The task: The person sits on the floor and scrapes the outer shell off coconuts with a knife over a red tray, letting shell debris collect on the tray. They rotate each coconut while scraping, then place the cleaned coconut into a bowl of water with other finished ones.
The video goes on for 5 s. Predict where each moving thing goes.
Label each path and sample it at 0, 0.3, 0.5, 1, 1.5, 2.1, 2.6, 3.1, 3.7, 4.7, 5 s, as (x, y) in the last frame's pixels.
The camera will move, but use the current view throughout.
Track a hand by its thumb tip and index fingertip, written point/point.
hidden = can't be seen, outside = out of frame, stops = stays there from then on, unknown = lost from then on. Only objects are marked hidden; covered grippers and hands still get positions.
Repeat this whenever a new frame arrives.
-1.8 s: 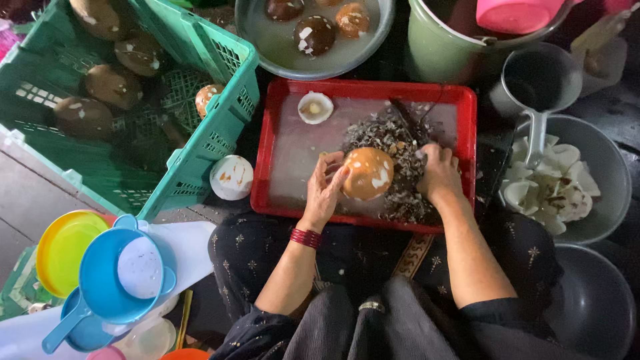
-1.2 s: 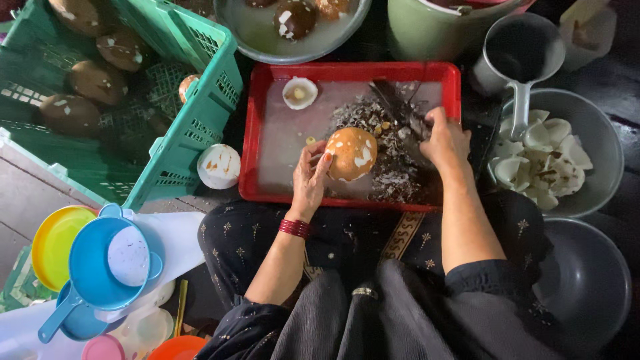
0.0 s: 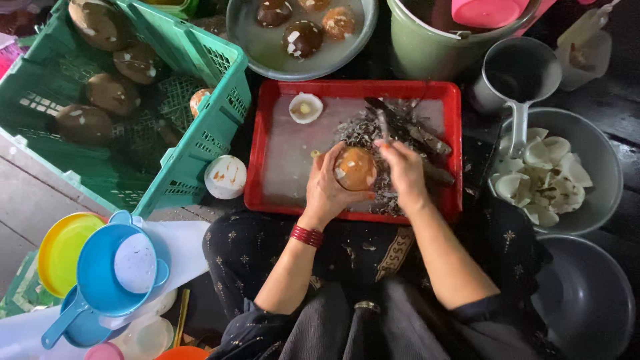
small metal scraping knife: (384, 130) (371, 144) (337, 176) (373, 146) (338, 175) (341, 171) (377, 155) stops
left hand: (368, 198)/(340, 148) (369, 194)/(348, 150) (367, 179)/(350, 143) (372, 192)/(353, 146) (374, 186)/(356, 147) (374, 185)/(357, 148) (373, 190)/(347, 145) (368, 183)/(353, 148) (369, 191)/(366, 145) (374, 186)/(359, 148) (374, 182)/(356, 144)
right hand: (379, 154)/(373, 151) (365, 151)/(359, 145) (357, 169)/(358, 158) (369, 156)/(371, 152) (356, 171)/(356, 156) (360, 165)/(360, 153) (371, 172)/(367, 165) (363, 164)/(363, 156) (387, 150)/(380, 150) (375, 161)/(373, 152) (376, 165)/(374, 155)

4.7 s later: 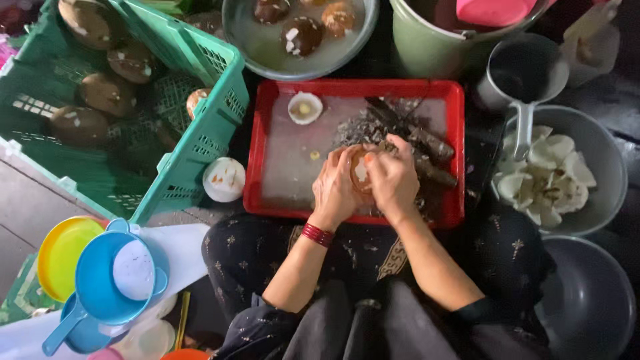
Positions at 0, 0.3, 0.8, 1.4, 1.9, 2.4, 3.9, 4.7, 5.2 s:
small metal scraping knife: (378, 148) (378, 151) (377, 149) (390, 136) (382, 139) (375, 141) (351, 157) (379, 146) (341, 165)
left hand: (375, 188)/(359, 149) (375, 183)/(357, 145) (374, 187)/(363, 148) (378, 199)/(360, 148) (377, 181)/(360, 148) (373, 197)/(361, 154) (380, 187)/(355, 157) (368, 198)/(355, 157) (367, 198)/(357, 155)
right hand: (375, 162)/(374, 152) (377, 166)/(375, 155) (371, 160)/(369, 152) (385, 154)/(382, 150) (367, 167)/(366, 156) (374, 150)/(369, 151) (366, 169)/(363, 159) (370, 160)/(366, 152) (362, 172)/(364, 162)

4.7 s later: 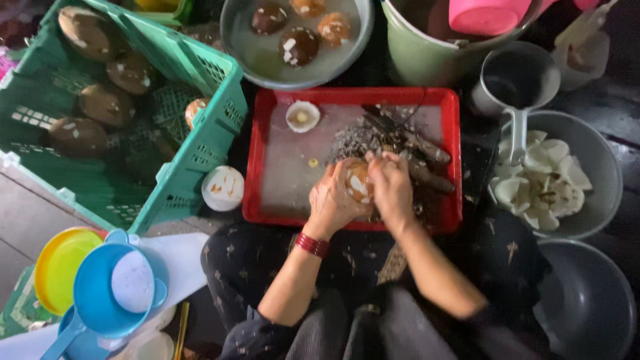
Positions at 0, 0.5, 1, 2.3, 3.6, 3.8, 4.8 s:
small metal scraping knife: (376, 152) (339, 172) (342, 174) (356, 170) (372, 156) (373, 147) (374, 149)
left hand: (366, 204)/(353, 163) (366, 204)/(355, 161) (371, 185)/(358, 151) (372, 186)/(357, 152) (375, 184)/(363, 149) (373, 195)/(361, 156) (377, 191)/(366, 152)
right hand: (368, 166)/(364, 159) (360, 178)/(362, 168) (363, 178)/(367, 172) (360, 181)/(359, 169) (372, 159)/(371, 150) (371, 157)/(368, 152) (377, 159)/(376, 155)

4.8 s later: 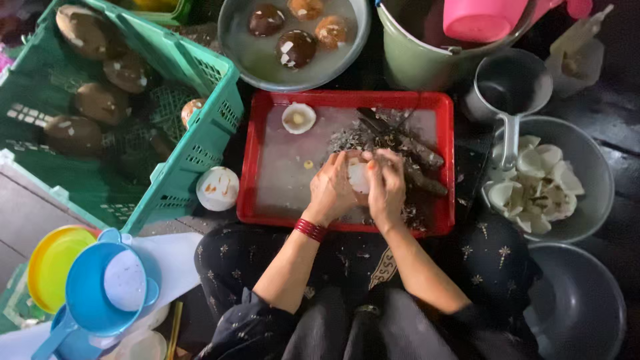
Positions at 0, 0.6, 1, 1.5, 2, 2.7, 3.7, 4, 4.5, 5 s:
small metal scraping knife: (370, 151) (368, 152) (365, 150) (363, 160) (375, 146) (376, 155) (385, 144) (376, 153) (365, 162) (395, 137)
left hand: (372, 193)/(361, 155) (375, 194)/(359, 151) (371, 205)/(358, 160) (365, 189)/(359, 153) (356, 187)/(365, 158) (371, 200)/(362, 163) (370, 199)/(354, 160) (375, 199)/(341, 154) (368, 194)/(355, 156) (363, 205)/(367, 164)
right hand: (372, 161)/(372, 157) (372, 160)/(373, 155) (374, 158)/(374, 157) (369, 166)/(367, 158) (370, 158)/(368, 165) (371, 162)/(366, 162) (385, 158)/(378, 153) (374, 168)/(371, 161) (368, 174)/(366, 163) (394, 152)/(384, 149)

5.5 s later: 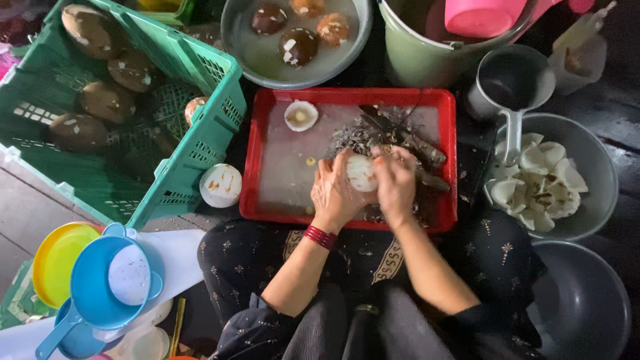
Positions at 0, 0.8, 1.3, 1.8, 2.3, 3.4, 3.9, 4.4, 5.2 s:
small metal scraping knife: (381, 148) (380, 152) (367, 141) (325, 176) (354, 169) (372, 156) (370, 153) (362, 156) (366, 139)
left hand: (374, 194)/(348, 156) (366, 201)/(347, 152) (365, 200)/(355, 156) (367, 192)/(365, 156) (368, 190)/(357, 154) (372, 201)/(350, 156) (366, 198)/(359, 156) (371, 190)/(353, 153) (367, 199)/(360, 156)
right hand: (374, 158)/(368, 161) (383, 158)/(379, 156) (367, 159)/(358, 157) (354, 186)/(350, 173) (362, 182)/(363, 177) (377, 171)/(373, 165) (367, 161)/(367, 170) (366, 164)/(369, 158) (372, 159)/(364, 151)

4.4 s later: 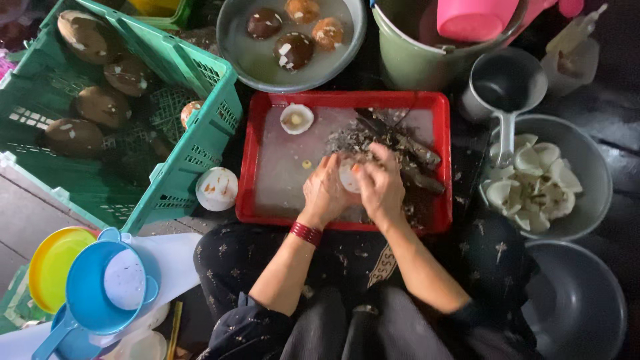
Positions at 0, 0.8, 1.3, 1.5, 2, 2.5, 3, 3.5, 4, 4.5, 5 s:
small metal scraping knife: (358, 158) (362, 141) (374, 138) (377, 145) (344, 160) (370, 164) (364, 155) (349, 170) (359, 164) (383, 144) (372, 148)
left hand: (368, 192)/(349, 155) (364, 200)/(355, 158) (368, 197)/(342, 153) (367, 199)/(357, 162) (369, 183)/(357, 157) (365, 201)/(343, 150) (367, 194)/(350, 155) (363, 182)/(352, 148) (364, 189)/(353, 157) (355, 202)/(357, 159) (365, 202)/(350, 158)
right hand: (362, 165)/(365, 160) (368, 161)/(360, 153) (382, 155)/(374, 150) (372, 159)/(367, 156) (362, 171)/(362, 158) (367, 179)/(366, 179) (363, 168)/(363, 163) (357, 179)/(360, 169) (358, 170)/(360, 167) (386, 153)/(379, 151) (369, 157)/(365, 151)

